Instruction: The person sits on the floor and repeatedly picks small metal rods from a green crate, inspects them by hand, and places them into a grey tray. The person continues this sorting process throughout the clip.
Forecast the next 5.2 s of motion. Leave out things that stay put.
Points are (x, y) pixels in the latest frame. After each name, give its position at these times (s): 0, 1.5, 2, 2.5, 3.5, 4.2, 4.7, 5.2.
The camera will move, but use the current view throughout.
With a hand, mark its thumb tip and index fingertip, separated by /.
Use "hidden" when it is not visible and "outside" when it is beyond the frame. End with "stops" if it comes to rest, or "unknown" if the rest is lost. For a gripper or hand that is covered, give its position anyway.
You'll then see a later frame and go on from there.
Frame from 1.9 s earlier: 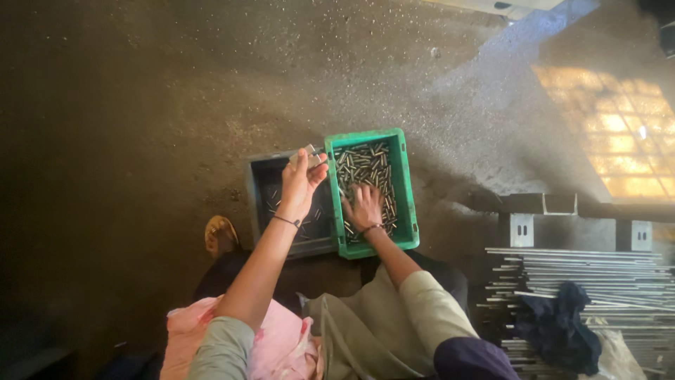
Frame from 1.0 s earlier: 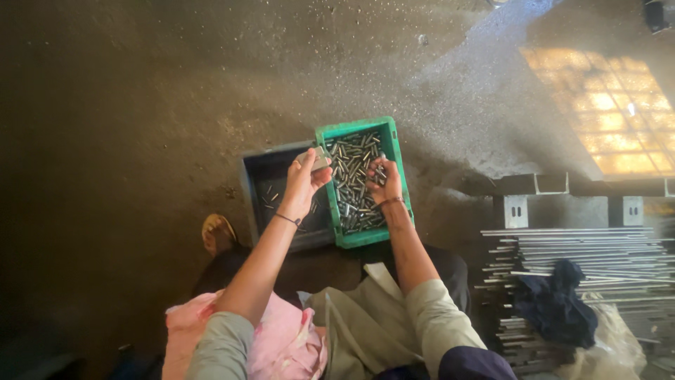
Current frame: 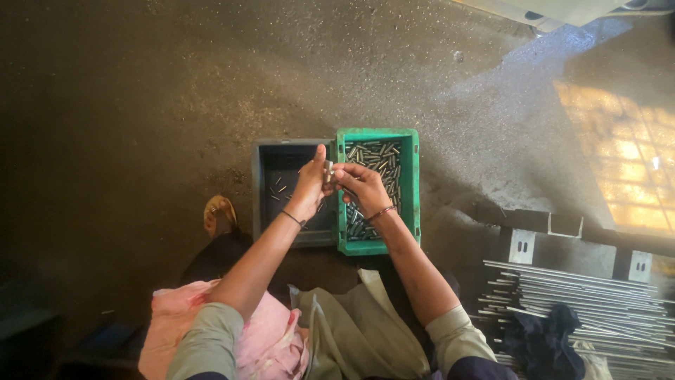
small slotted metal gauge block: (328, 171) (328, 169) (327, 169) (314, 163) (325, 171) (316, 160) (322, 163) (321, 165)
handful of small metal rods: (346, 184) (343, 180) (339, 179) (342, 182) (343, 178) (343, 170) (348, 162) (334, 168)
left hand: (319, 148)/(340, 169) (320, 151)/(333, 166) (321, 147)/(334, 166) (306, 144)/(313, 162) (320, 147)/(323, 169) (299, 158)/(318, 165) (308, 142)/(322, 161) (309, 140)/(319, 164)
right hand: (340, 174)/(334, 171) (347, 161)/(331, 158) (334, 170)/(330, 169) (343, 168)/(332, 164) (332, 175)/(332, 173) (346, 158)/(338, 150) (341, 160)/(344, 154) (334, 168)/(330, 163)

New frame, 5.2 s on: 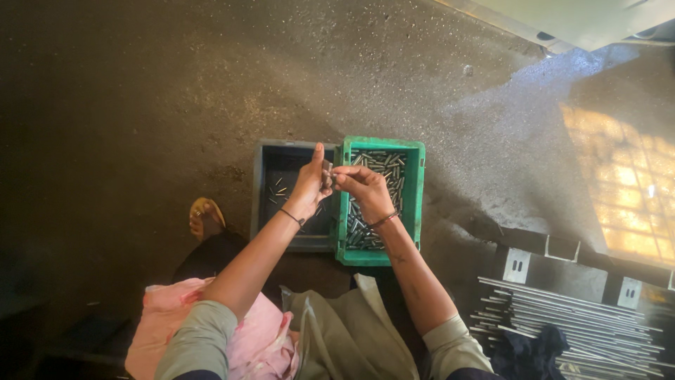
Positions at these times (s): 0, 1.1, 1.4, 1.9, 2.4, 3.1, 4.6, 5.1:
left hand: (317, 147)/(324, 172) (310, 144)/(324, 168) (312, 149)/(338, 165) (316, 151)/(343, 169) (320, 150)/(335, 171) (312, 147)/(332, 164) (318, 146)/(345, 161) (308, 144)/(337, 160)
right hand: (341, 177)/(337, 171) (348, 175)/(341, 174) (330, 183)/(342, 168) (340, 178)/(335, 168) (339, 176)/(336, 173) (344, 170)/(339, 167) (338, 178)/(334, 172) (355, 162)/(342, 174)

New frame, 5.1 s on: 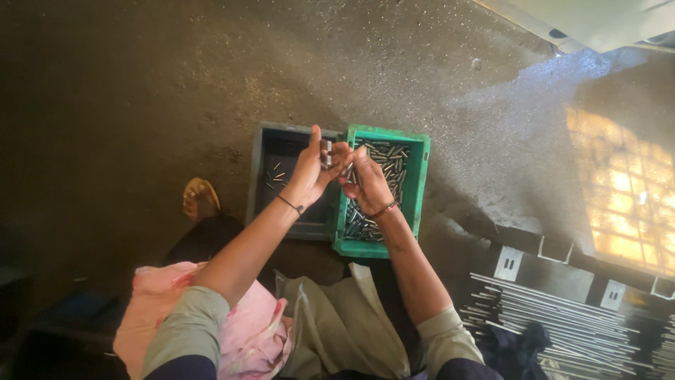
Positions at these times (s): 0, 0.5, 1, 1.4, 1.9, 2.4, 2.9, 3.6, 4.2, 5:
small slotted metal gauge block: (326, 153) (327, 154) (332, 161) (307, 140) (310, 139) (313, 143) (323, 152) (334, 153) (330, 162) (327, 159)
handful of small metal rods: hidden hidden hidden hidden hidden (365, 192) (386, 183) (351, 157) (343, 166) (341, 162)
left hand: (313, 129)/(342, 148) (318, 133)/(328, 153) (323, 136)/(339, 158) (288, 126)/(303, 143) (294, 128)/(308, 144) (298, 130)/(310, 147) (306, 139)/(319, 152) (316, 147)/(334, 159) (318, 139)/(332, 163) (312, 136)/(327, 158)
right hand: (362, 151)/(346, 163) (347, 159)/(339, 154) (342, 163)/(337, 157) (377, 149)/(375, 141) (351, 193)/(361, 183) (355, 192)/(366, 188) (399, 168)/(389, 172) (352, 159)/(351, 153) (339, 163)/(336, 158) (342, 164)/(339, 157)

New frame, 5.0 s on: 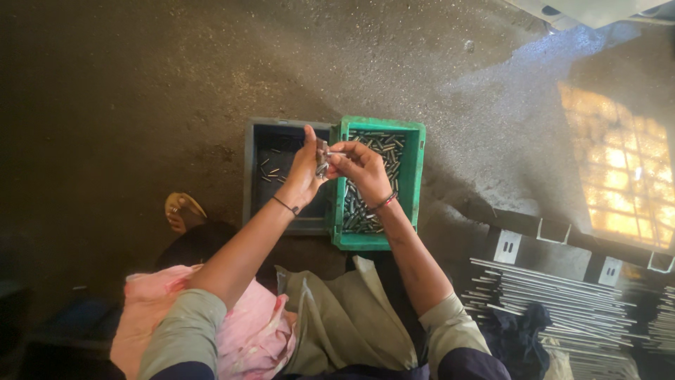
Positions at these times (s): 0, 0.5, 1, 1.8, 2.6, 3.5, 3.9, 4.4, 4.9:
small slotted metal gauge block: (322, 154) (317, 147) (314, 147) (319, 153) (318, 154) (321, 159) (307, 145) (311, 152) (315, 155)
left hand: (306, 131)/(322, 153) (299, 127)/(316, 147) (298, 130)/(313, 149) (301, 130)/(321, 153) (303, 130)/(317, 156) (310, 132)/(321, 154) (292, 120)/(306, 144) (296, 128)/(310, 148) (302, 128)/(320, 153)
right hand: (337, 158)/(334, 152) (351, 147)/(339, 151) (329, 163)/(327, 155) (337, 154)/(328, 152) (319, 172)/(323, 165) (330, 162)/(328, 160) (323, 162)/(331, 157) (318, 165)/(319, 163) (324, 159)/(322, 154)

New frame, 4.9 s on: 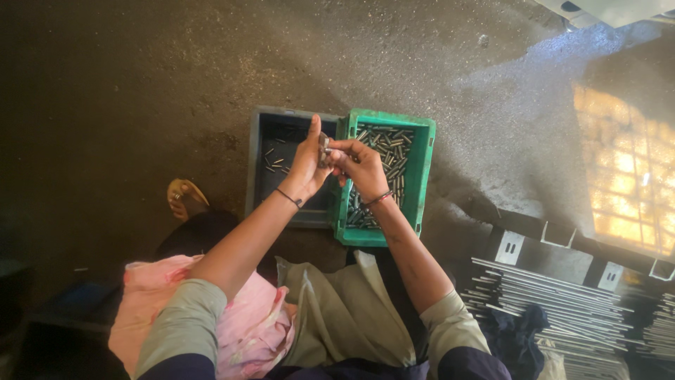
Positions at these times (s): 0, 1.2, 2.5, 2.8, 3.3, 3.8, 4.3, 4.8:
small slotted metal gauge block: (323, 148) (316, 143) (323, 145) (323, 147) (324, 145) (323, 145) (305, 134) (325, 145)
left hand: (311, 119)/(328, 146) (302, 116)/(317, 141) (311, 120)/(324, 144) (313, 117)/(329, 139) (311, 117)/(332, 137) (310, 118)/(341, 135) (287, 105)/(312, 121) (312, 120)/(338, 135)

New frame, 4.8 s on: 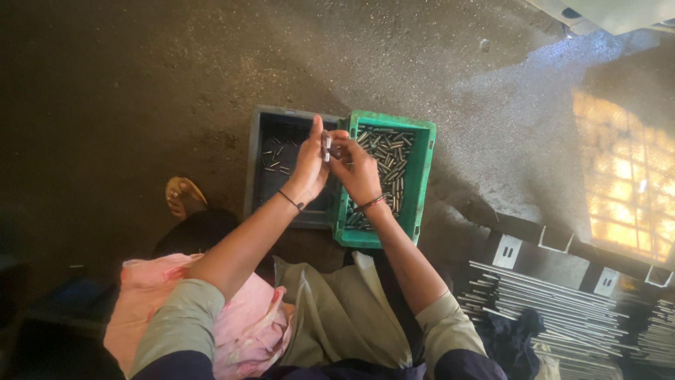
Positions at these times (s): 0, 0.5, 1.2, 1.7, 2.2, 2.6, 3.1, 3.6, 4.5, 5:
small slotted metal gauge block: (326, 147) (331, 146) (316, 141) (327, 149) (303, 134) (309, 136) (309, 137) (311, 139) (318, 143) (339, 142)
handful of small metal rods: hidden hidden hidden hidden hidden hidden (363, 185) (364, 180) (397, 168) (379, 166)
left hand: (313, 121)/(339, 136) (317, 120)/(345, 133) (304, 116)/(321, 139) (319, 122)/(328, 145) (291, 114)/(304, 130) (295, 112)/(309, 134) (297, 113)/(310, 137) (301, 116)/(309, 140) (306, 121)/(315, 145) (320, 141)/(340, 145)
right hand: (332, 160)/(338, 144) (337, 150)/(336, 143) (341, 153)/(337, 145) (336, 154)/(341, 144) (376, 133)/(379, 125) (352, 179)/(364, 162) (346, 195)/(352, 178) (354, 180)/(361, 173) (411, 152)/(401, 154) (402, 155)/(394, 155)

